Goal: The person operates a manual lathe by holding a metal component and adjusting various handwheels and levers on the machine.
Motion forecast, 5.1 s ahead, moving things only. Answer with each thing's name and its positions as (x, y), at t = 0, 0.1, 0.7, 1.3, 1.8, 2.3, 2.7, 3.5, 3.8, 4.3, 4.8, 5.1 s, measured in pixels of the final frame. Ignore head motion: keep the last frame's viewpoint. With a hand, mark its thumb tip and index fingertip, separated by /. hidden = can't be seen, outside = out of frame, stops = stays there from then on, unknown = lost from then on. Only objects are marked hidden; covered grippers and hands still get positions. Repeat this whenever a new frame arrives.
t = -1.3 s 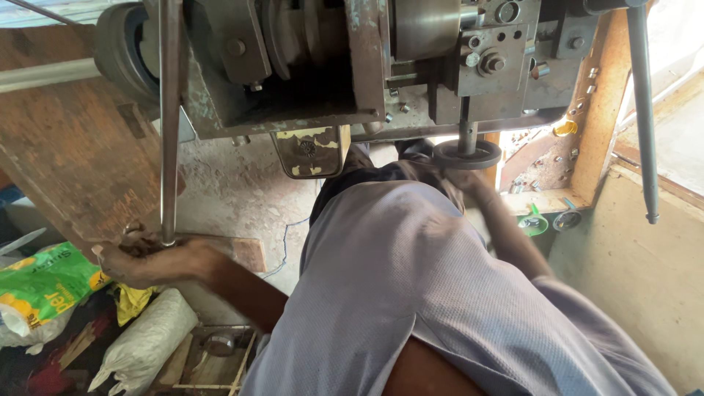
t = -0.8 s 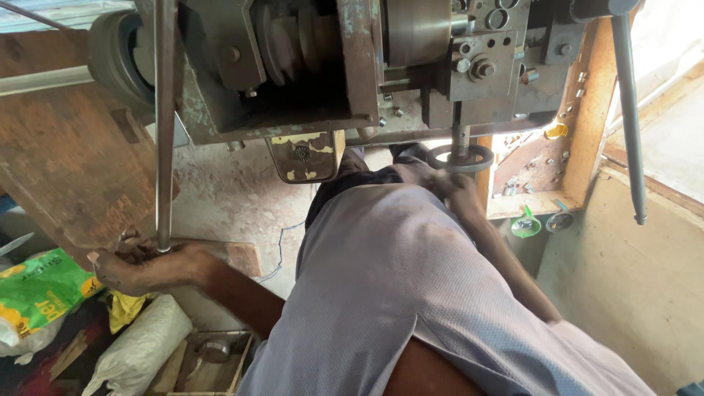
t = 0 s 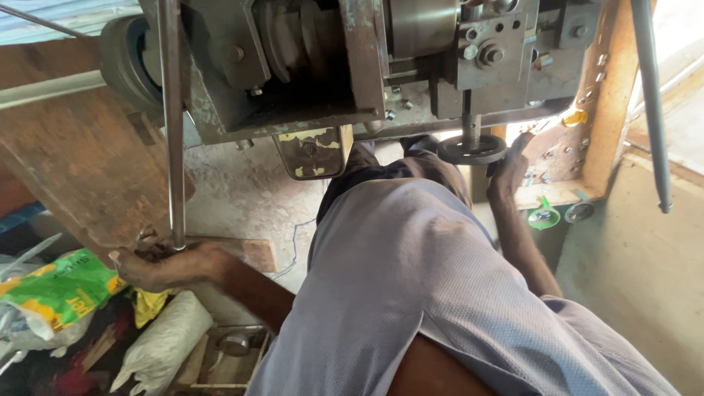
left hand: (119, 258)/(117, 243) (119, 258)/(116, 243) (115, 258)/(117, 244) (114, 252)/(112, 239) (112, 255)/(119, 243) (119, 258)/(116, 241) (120, 260)/(114, 238) (126, 259)/(132, 240) (116, 256)/(118, 240) stops
right hand: (529, 137)/(492, 164) (511, 142)/(483, 168) (460, 178)/(451, 177) (473, 170)/(453, 177) (515, 145)/(483, 146) (529, 140)/(485, 150) (460, 159)/(455, 158) (459, 160)/(453, 152) (479, 168)/(466, 166) (521, 148)/(484, 151) (532, 141)/(486, 147) (499, 154)/(475, 170)

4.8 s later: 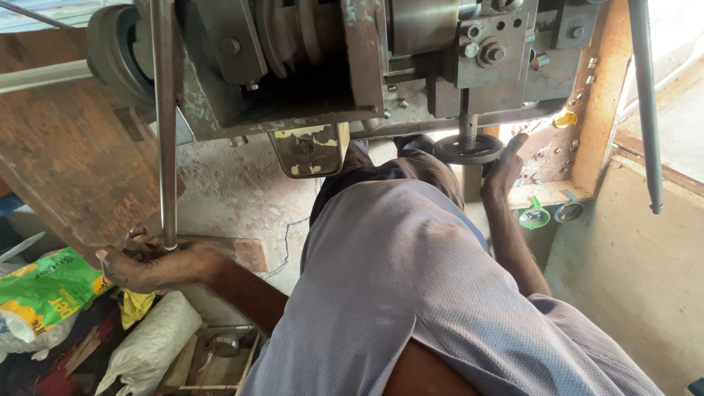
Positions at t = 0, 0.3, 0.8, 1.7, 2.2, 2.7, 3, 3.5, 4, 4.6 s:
left hand: (117, 259)/(107, 245) (116, 261)/(109, 240) (110, 259)/(119, 238) (109, 260)/(106, 245) (107, 260)/(111, 243) (110, 263)/(106, 244) (118, 260)/(99, 245) (151, 258)/(119, 256) (108, 258)/(109, 240) (106, 256)/(115, 242)
right hand: (528, 137)/(482, 143) (495, 151)/(471, 167) (452, 172)/(448, 169) (452, 171)/(448, 170) (525, 139)/(483, 156) (496, 144)/(473, 154) (462, 156)/(455, 155) (465, 158)/(455, 152) (466, 158)/(460, 150) (525, 138)/(481, 153)

